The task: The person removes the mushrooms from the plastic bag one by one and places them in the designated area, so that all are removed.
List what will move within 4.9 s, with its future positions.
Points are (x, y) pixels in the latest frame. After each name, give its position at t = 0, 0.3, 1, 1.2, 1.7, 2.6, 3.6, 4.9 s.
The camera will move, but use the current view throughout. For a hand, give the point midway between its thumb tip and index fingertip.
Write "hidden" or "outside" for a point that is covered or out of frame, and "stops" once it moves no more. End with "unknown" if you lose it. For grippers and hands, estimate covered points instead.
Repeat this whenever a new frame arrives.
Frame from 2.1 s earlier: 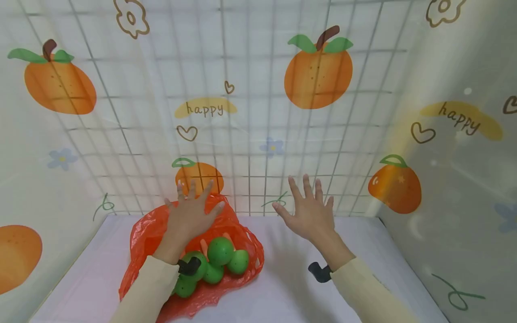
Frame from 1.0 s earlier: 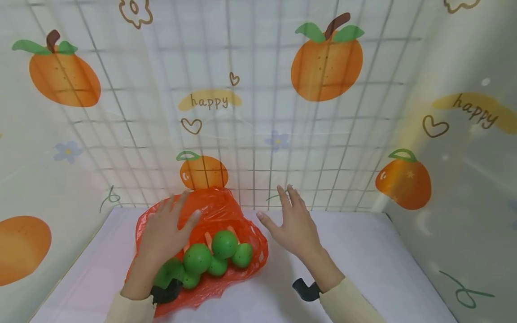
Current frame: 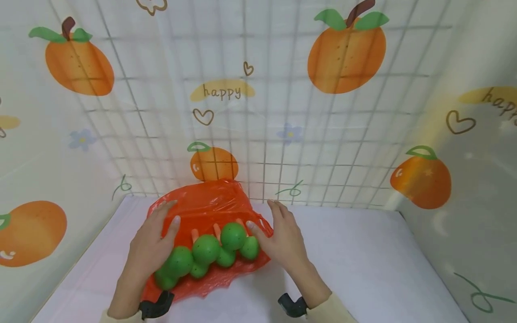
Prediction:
left hand: (198, 207) (192, 212) (189, 224) (187, 225) (186, 227) (187, 222) (182, 221) (182, 222)
right hand: (276, 210) (272, 213) (262, 220) (261, 222) (257, 225) (252, 228) (250, 226) (255, 225)

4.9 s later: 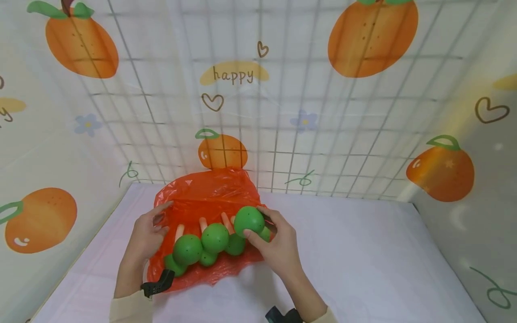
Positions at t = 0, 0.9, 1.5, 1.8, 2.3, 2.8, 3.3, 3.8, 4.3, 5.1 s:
green-capped toy mushroom: (249, 221) (278, 208) (306, 197) (313, 195) (319, 201) (317, 207) (315, 211) (312, 216) (311, 221) (311, 222)
right hand: (267, 217) (296, 204) (324, 194) (330, 193) (335, 198) (333, 205) (331, 208) (329, 214) (330, 222) (329, 221)

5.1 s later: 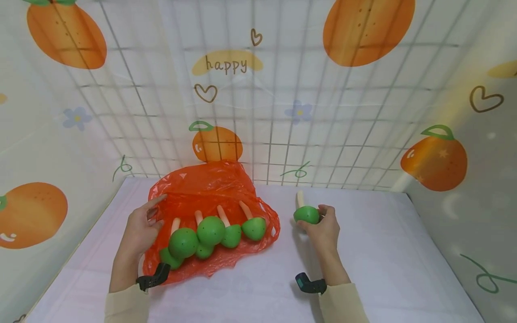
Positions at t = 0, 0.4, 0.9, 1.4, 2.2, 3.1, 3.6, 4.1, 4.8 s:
right hand: (324, 212) (324, 211) (324, 209) (324, 201) (311, 195) (285, 200) (262, 207) (247, 215) (236, 221)

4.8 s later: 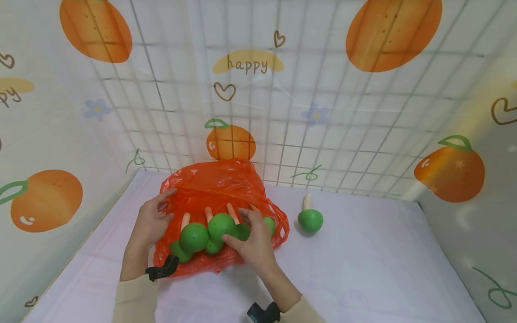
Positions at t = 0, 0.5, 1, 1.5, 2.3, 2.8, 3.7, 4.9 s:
green-capped toy mushroom: (221, 227) (221, 227) (221, 227) (221, 225) (227, 217) (233, 211) (269, 193) (331, 188)
right hand: (248, 219) (242, 221) (240, 221) (241, 219) (247, 212) (254, 207) (292, 191) (350, 187)

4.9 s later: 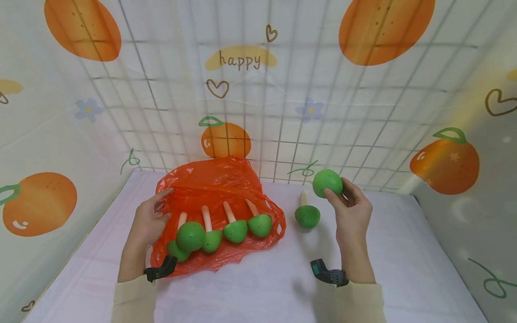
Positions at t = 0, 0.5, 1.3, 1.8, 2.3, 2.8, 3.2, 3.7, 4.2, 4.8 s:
green-capped toy mushroom: (327, 184) (333, 189) (333, 197) (334, 203) (334, 212) (333, 216) stops
right hand: (345, 182) (351, 188) (353, 195) (354, 200) (354, 210) (352, 215) (353, 216) (353, 215) (359, 208) (354, 195)

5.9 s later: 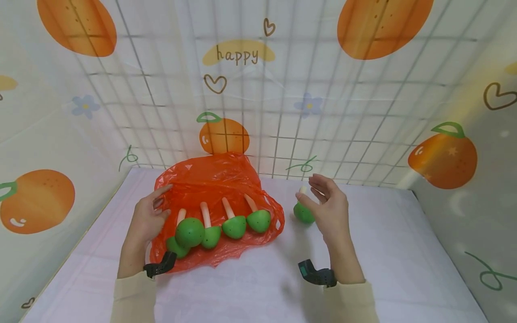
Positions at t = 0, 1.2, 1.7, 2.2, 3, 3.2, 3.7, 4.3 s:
green-capped toy mushroom: (190, 232) (190, 232) (190, 232) (190, 232) (190, 232) (190, 231) (195, 226) (206, 217)
right hand: (319, 183) (254, 198) (225, 214) (210, 224) (208, 225) (210, 224) (216, 218) (227, 210)

